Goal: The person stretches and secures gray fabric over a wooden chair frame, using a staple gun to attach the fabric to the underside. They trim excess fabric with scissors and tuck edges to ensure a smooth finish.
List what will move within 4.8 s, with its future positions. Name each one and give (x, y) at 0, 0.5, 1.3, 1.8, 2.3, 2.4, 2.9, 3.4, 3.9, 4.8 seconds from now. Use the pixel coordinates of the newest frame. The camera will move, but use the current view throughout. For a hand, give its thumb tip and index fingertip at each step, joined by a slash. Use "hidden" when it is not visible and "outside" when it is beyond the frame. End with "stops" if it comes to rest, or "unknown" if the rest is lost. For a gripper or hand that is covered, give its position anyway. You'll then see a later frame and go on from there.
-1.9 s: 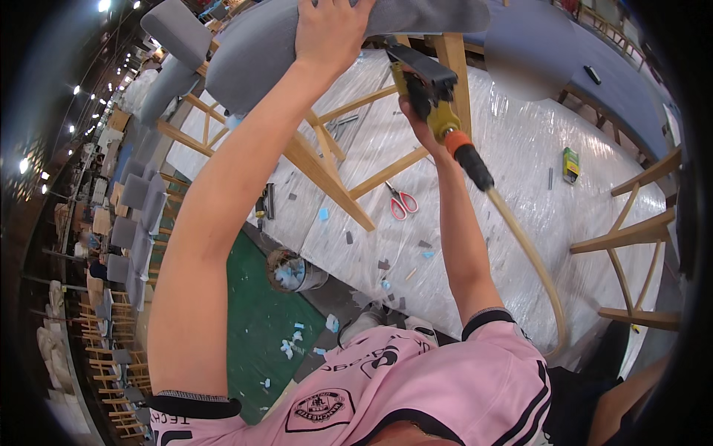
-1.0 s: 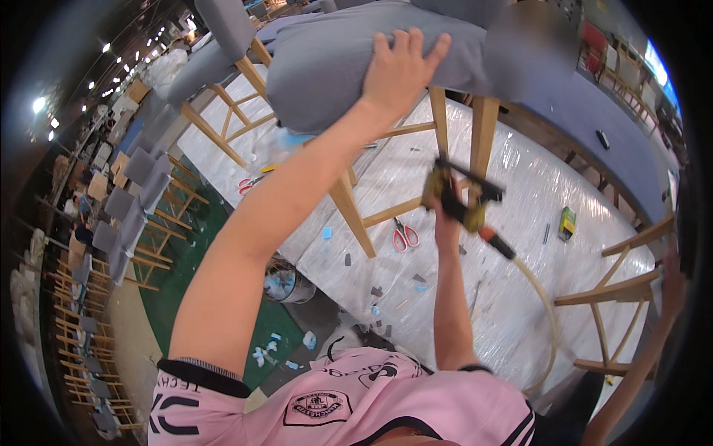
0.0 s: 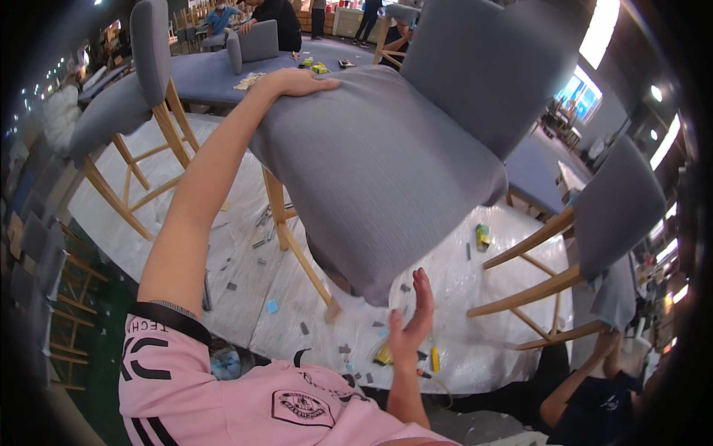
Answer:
gray upholstered wooden chair: (384, 173) (364, 132) (426, 157) (404, 208) (459, 214) (452, 202) (426, 186) (429, 185) (417, 173) (420, 179)
left hand: (340, 89)/(313, 78) (322, 66)/(301, 70) (428, 199)/(426, 157) (213, 94)/(210, 71) (509, 80)/outside (455, 44)/outside (357, 179)/(332, 159) (333, 180)/(322, 166) (320, 179)/(317, 182) (312, 186)/(310, 190)
right hand: (389, 308)/(424, 276) (358, 204)/(436, 176) (467, 241)/(476, 237) (490, 302)/(484, 292) (515, 252)/(508, 240) (507, 236)/(497, 226) (504, 248)/(497, 246) (525, 207)/(511, 226) (521, 209)/(507, 219) (511, 232)/(497, 245)

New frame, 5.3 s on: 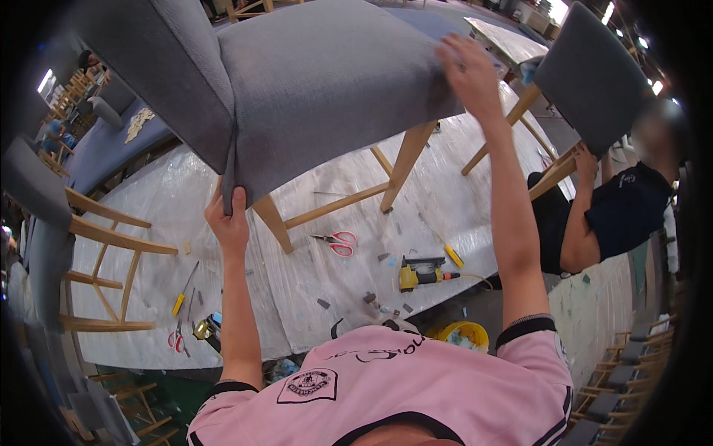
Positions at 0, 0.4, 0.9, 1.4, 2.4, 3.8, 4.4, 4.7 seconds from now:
gray upholstered wooden chair: (329, 106) (317, 102) (322, 112) (323, 120) (316, 118) (326, 108) (342, 95) (331, 94)
left hand: (238, 186)/(239, 187) (244, 186)/(244, 185) (230, 180)/(235, 178) (235, 180)/(233, 171) (257, 172)/(236, 162) (236, 175)/(208, 163) (225, 179)/(188, 178) (223, 183)/(191, 175)
right hand: (435, 53)/(445, 39) (244, 98)/(278, 57) (359, 135)/(359, 137) (293, 149)/(290, 175) (343, 144)/(348, 155) (444, 100)/(420, 117) (438, 110)/(417, 134) (427, 107)/(412, 131)

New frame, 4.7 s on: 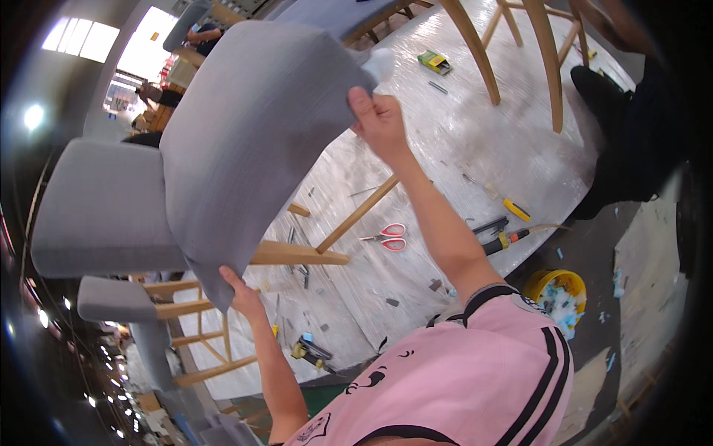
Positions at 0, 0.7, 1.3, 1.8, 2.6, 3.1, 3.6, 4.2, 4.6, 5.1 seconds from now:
gray upholstered wooden chair: (251, 151) (226, 211) (238, 206) (241, 182) (247, 180) (216, 145) (201, 131) (211, 134) (213, 145) (217, 145)
yellow pneumatic staple gun with hose: (490, 239) (490, 239) (490, 239) (490, 239) (490, 239) (490, 239) (490, 239) (490, 239) (491, 239) (398, 195)
left hand: (223, 267)/(206, 265) (241, 261)/(232, 252) (231, 257)/(220, 250) (225, 260)/(215, 248) (231, 263)/(224, 255) (197, 227)/(192, 226) (207, 155)/(165, 111) (204, 136)/(170, 98) (213, 134)/(190, 88) (210, 144)/(181, 93)
right hand: (350, 92)/(358, 126) (187, 217)/(175, 176) (201, 163)/(205, 133) (199, 234)/(184, 213) (279, 211)/(292, 227) (237, 160)/(250, 174) (215, 161)/(219, 168) (443, 252)/(445, 254) (479, 230)/(476, 236) (379, 200)/(383, 172)

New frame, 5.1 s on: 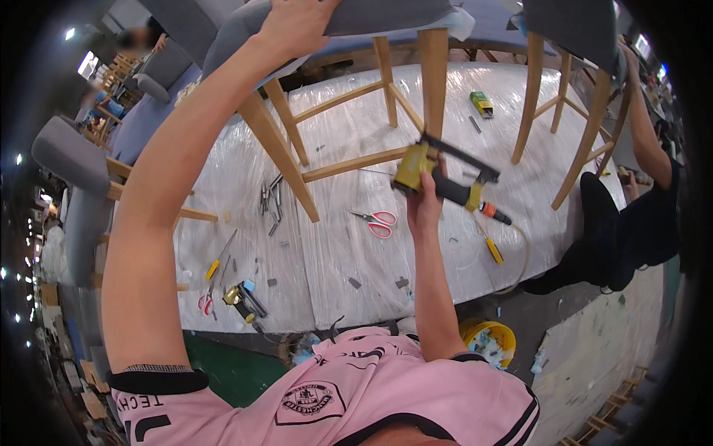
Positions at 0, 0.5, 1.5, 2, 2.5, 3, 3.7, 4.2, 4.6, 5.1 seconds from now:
gray upholstered wooden chair: (334, 39) (326, 44) (341, 47) (334, 82) (330, 125) (377, 129) (372, 132) (369, 123) (360, 127) (356, 122)
yellow pneumatic staple gun with hose: (443, 178) (370, 91) (407, 133) (452, 271) (455, 277) stops
left hand: (325, 34)/outside (328, 41)/outside (343, 43)/outside (288, 98)/(313, 57) (308, 167)/(257, 151) (428, 162)/(438, 180) (434, 183)/(438, 200) (433, 129)/(437, 86) (448, 122)/(438, 100) (467, 148)/(336, 168)
right hand: (424, 175)/(431, 157) (348, 99)/(355, 75) (373, 140)/(395, 111) (444, 272)/(437, 272) (472, 178)/(466, 198) (457, 131)/(467, 175) (453, 168)/(455, 201) (449, 167)/(447, 205) (451, 166)/(450, 206) (476, 146)/(480, 152)

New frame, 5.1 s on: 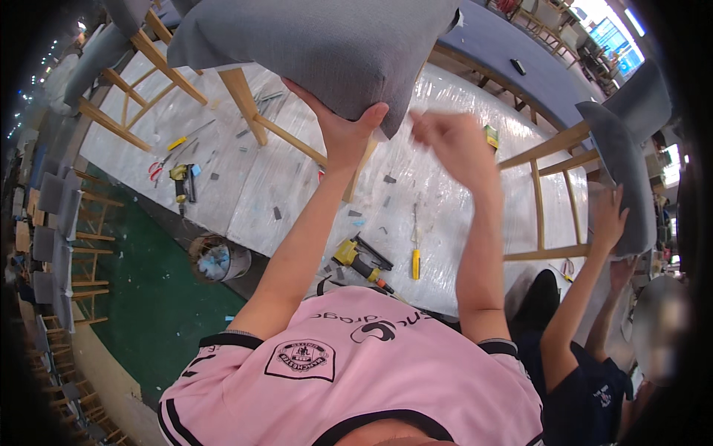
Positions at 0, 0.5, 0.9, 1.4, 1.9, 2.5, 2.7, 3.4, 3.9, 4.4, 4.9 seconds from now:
gray upholstered wooden chair: (323, 56) (302, 66) (297, 56) (303, 50) (319, 57) (317, 49) (310, 42) (303, 33) (295, 40) stops
small wad of white stuffing: hidden hidden hidden hidden hidden hidden hidden (342, 248) (379, 212) (384, 149) (387, 113)
left hand: (389, 107)/(282, 80) (391, 129)/(322, 92) (372, 110)/(291, 85) unknown
right hand: (407, 116)/(417, 133) (289, 52)/(291, 6) (193, 61)/(201, 17) (376, 10)/outside (277, 44)/(280, 6) (397, 133)/(403, 129) (376, 126)/(367, 129) (335, 251)/(331, 254) (372, 211)/(382, 206) (379, 154)/(392, 141) (377, 110)/(388, 105)

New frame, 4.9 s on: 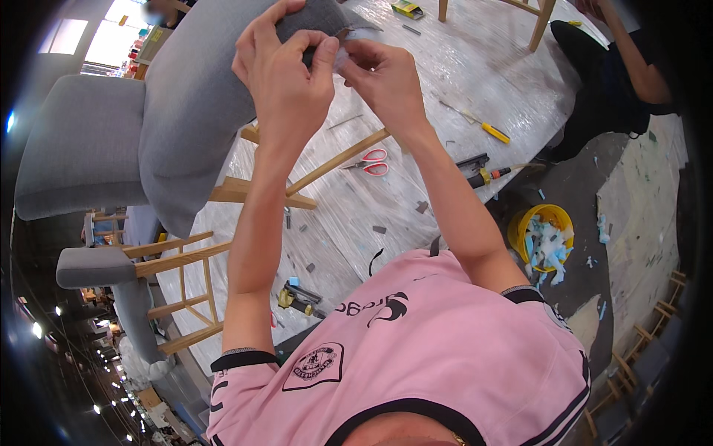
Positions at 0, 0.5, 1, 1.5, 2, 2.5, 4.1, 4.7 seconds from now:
gray upholstered wooden chair: (223, 106) (242, 84) (230, 99) (224, 110) (219, 108) (228, 92) (225, 105) (227, 89)
long yellow-handled screwdriver: (483, 125) (483, 125) (479, 133) (452, 112) (391, 112) (372, 107) (379, 119) (325, 109)
left hand: (336, 44)/(323, 43) (338, 54)/(327, 54) (319, 53)/(312, 57) (327, 45)/(319, 45) (329, 47)/(316, 47) (344, 30)/(339, 12) (322, 66)/(306, 54) (325, 63)/(315, 41)
right hand: (336, 62)/(336, 52) (334, 67)/(351, 72) (488, 142)/(491, 132) (446, 107)/(433, 98) (400, 117)/(399, 132) (369, 112)/(371, 121) (378, 130)/(383, 138) (319, 120)/(320, 131)

